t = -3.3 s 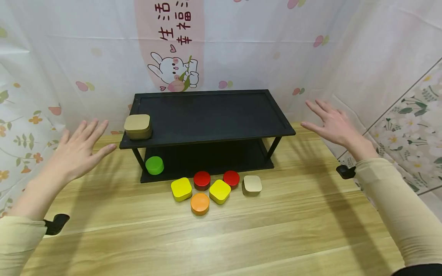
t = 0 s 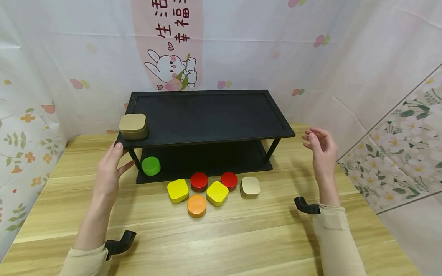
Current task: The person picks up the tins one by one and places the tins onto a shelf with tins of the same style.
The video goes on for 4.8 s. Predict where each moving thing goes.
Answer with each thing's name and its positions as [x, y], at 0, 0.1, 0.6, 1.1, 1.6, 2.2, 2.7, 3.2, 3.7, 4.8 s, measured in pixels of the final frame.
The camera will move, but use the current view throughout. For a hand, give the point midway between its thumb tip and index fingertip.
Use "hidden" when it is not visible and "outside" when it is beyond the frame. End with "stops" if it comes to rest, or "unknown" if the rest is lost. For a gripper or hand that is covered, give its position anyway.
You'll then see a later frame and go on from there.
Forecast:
right hand: [314, 131] [313, 132] [312, 138] [311, 142] [301, 149] [286, 157] [271, 167] [258, 180] [252, 186] [250, 192]

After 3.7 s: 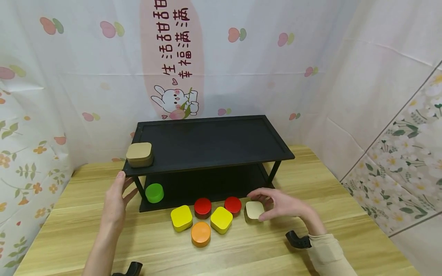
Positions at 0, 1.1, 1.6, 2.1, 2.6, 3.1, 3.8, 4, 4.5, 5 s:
gold square tin: [254, 212] [255, 211] [255, 211] [254, 209] [253, 207] [251, 208] [247, 209] [246, 210] stops
right hand: [256, 209] [254, 215] [254, 214] [252, 210] [251, 209] [249, 210] [245, 212] [244, 212] [243, 214] [242, 216]

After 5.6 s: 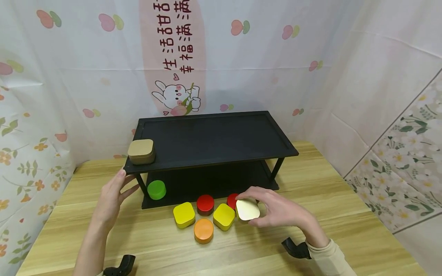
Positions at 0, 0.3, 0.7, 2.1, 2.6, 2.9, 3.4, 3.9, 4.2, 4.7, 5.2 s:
gold square tin: [247, 210] [246, 210] [242, 208] [222, 192] [214, 183] [210, 178] [202, 168] [194, 161] [192, 158] [188, 152] [186, 149]
right hand: [245, 214] [244, 213] [238, 211] [219, 193] [211, 185] [207, 178] [199, 169] [192, 161] [190, 158] [185, 152] [184, 148]

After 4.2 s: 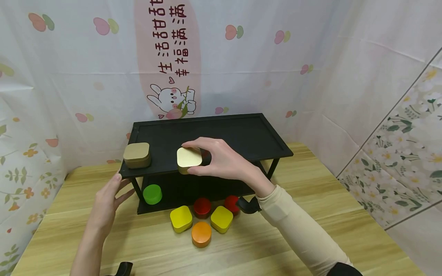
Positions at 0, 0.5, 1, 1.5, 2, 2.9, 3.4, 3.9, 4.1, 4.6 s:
gold square tin: [189, 160] [184, 154] [182, 151] [180, 150] stops
right hand: [187, 160] [182, 154] [180, 151] [177, 150] [177, 150] [176, 149] [176, 149] [176, 145] [178, 146] [188, 148]

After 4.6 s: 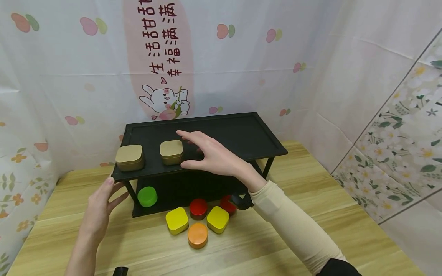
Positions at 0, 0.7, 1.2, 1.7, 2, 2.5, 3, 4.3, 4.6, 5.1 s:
right hand: [181, 149] [194, 152] [203, 157] [210, 167] [213, 175] [216, 187] [217, 196] [218, 216] [217, 219] [218, 221]

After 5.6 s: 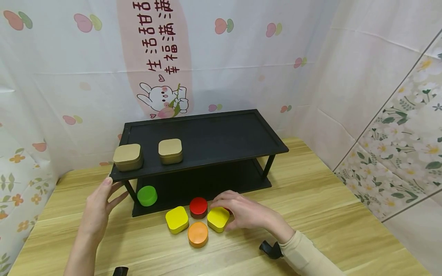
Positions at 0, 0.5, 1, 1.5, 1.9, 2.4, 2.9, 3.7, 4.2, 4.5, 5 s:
yellow square tin: [218, 219] [219, 219] [218, 219] [218, 218] [218, 218] [217, 217] [217, 214] [216, 210] [215, 206] [215, 202] [219, 189]
right hand: [219, 221] [219, 220] [219, 220] [218, 221] [217, 220] [218, 218] [217, 216] [217, 211] [215, 208] [216, 204] [220, 191]

